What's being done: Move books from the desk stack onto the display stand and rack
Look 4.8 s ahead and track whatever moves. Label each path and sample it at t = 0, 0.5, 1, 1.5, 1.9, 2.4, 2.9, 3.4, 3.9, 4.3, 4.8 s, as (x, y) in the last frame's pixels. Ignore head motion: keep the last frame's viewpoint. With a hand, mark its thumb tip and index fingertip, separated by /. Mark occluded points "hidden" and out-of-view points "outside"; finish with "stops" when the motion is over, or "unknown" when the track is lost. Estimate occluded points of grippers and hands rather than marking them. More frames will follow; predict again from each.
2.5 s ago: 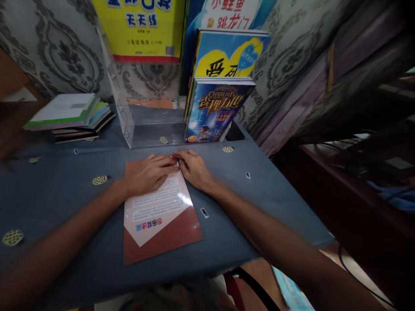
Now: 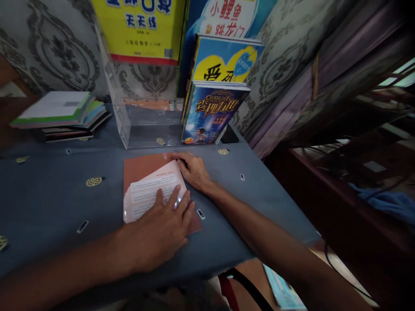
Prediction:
red-brown and white picture puzzle book: (158, 194) (156, 181) (155, 180) (155, 182) (156, 181) (156, 181) (155, 186) stops
left hand: (185, 235)/(195, 205) (170, 222)/(191, 198) (169, 219)/(191, 199) (177, 215)/(189, 198) (187, 218)/(191, 194) (189, 218)/(189, 203) (192, 223)/(192, 202) (181, 187)/(181, 185) (159, 160)/(163, 153) (160, 162)/(169, 151) (161, 162)/(171, 153)

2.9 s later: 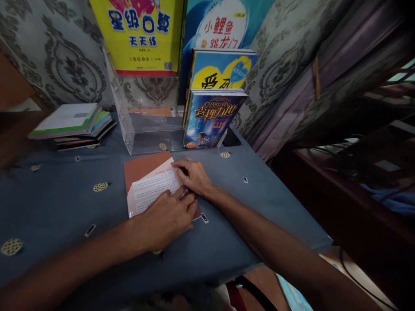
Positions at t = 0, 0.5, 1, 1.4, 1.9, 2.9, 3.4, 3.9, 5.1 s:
left hand: (195, 227)/(195, 206) (183, 191)/(183, 189) (161, 165)/(166, 158) (162, 167)/(171, 156) (164, 167)/(173, 158) (171, 171)/(176, 167) (173, 177)/(179, 171) (177, 188)/(184, 180) (177, 227)/(190, 218)
right hand: (178, 168)/(170, 166) (178, 168)/(169, 166) (179, 165)/(169, 163) (178, 167)/(169, 165) (177, 170)/(168, 169) (179, 178)/(170, 178) (181, 176)/(173, 175) (181, 170)/(171, 165) (179, 180)/(171, 173)

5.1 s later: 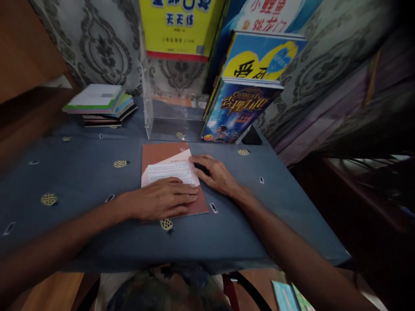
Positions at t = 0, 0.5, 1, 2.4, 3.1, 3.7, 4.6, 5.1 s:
left hand: (188, 209)/(201, 204) (139, 155)/(148, 148) (132, 155)/(148, 149) (134, 155)/(148, 149) (145, 165)/(148, 148) (138, 193)/(152, 181) (157, 235)/(176, 217) (187, 243)/(198, 217)
right hand: (194, 168)/(186, 161) (191, 168)/(184, 162) (146, 164)/(141, 154) (144, 241)/(130, 225) (187, 219)/(171, 199) (193, 213)/(182, 194) (195, 213)/(191, 201) (202, 209)/(192, 202)

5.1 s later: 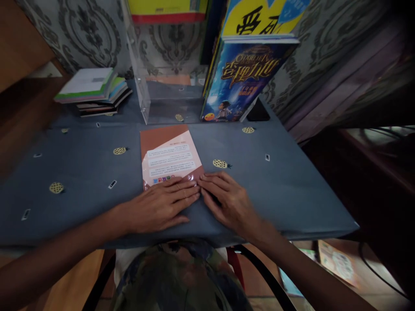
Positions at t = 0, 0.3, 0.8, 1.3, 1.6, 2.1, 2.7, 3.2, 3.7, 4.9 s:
red-brown and white picture puzzle book: (170, 159) (168, 160) (173, 157) (175, 158) (177, 164) (178, 164) (178, 165) (176, 232) (175, 258) (177, 169)
left hand: (190, 221)/(200, 197) (166, 215)/(184, 188) (169, 168)/(171, 142) (172, 150)/(168, 131) (166, 150)/(165, 136) (163, 149)/(165, 136) (164, 153)/(165, 139) (162, 201)/(169, 178) (157, 214)/(167, 190) (152, 151)/(155, 139)
right hand: (204, 188)/(193, 183) (204, 189)/(194, 186) (203, 189)/(191, 187) (206, 185)/(199, 188) (188, 182)/(177, 175) (175, 145)/(175, 132) (184, 164)/(185, 144) (210, 275)/(197, 213) (221, 245)/(198, 237) (163, 162)/(156, 150)

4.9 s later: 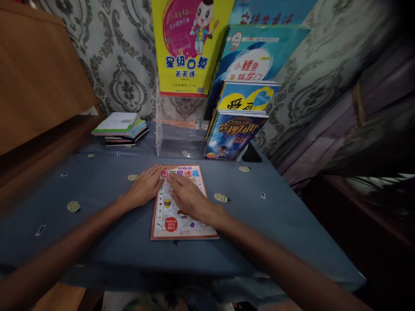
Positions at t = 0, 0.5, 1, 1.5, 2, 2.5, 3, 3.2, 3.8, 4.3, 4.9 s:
red-brown and white picture puzzle book: (182, 199) (183, 201) (183, 200) (184, 198) (180, 199) (183, 198) (172, 194) (168, 190) (168, 191) (167, 191) (164, 189)
left hand: (162, 180)/(165, 170) (163, 179)/(165, 168) (162, 189)/(167, 175) (156, 242)/(174, 213) (187, 185)/(189, 168) (212, 237)/(219, 209) (196, 245)/(185, 244) (179, 213)/(167, 215) (189, 201)/(185, 201) (190, 203)/(185, 202) (150, 185)/(153, 176)
right hand: (172, 190)/(166, 179) (182, 178)/(183, 167) (190, 176)/(190, 166) (191, 175)/(190, 165) (194, 169)/(191, 159) (196, 165)/(193, 158) (200, 161)/(197, 170) (197, 164)/(194, 179) (197, 164)/(193, 179) (195, 188)/(191, 175) (196, 200)/(187, 179)

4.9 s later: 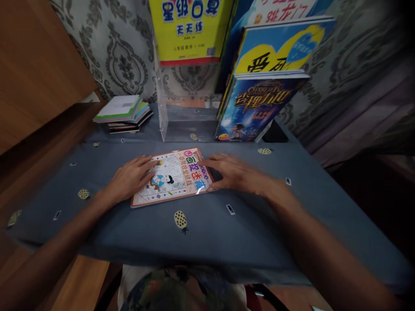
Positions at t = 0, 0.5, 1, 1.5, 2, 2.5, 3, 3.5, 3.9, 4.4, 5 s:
red-brown and white picture puzzle book: (171, 176) (170, 175) (169, 177) (168, 175) (168, 178) (168, 180) (172, 172) (175, 147) (178, 149) (183, 109) outside
left hand: (155, 172)/(158, 162) (151, 174)/(153, 166) (157, 212)/(157, 193) (162, 211)/(169, 204) (161, 207)/(167, 204) (158, 161)/(157, 152) (155, 151)/(156, 148) (147, 153)/(151, 146) (149, 154)/(155, 144) (153, 115)/(160, 103) outside
right hand: (206, 187)/(195, 165) (201, 185)/(194, 169) (204, 170)/(195, 166) (194, 175)/(186, 171) (188, 182)/(185, 172) (183, 190)/(182, 174) unknown

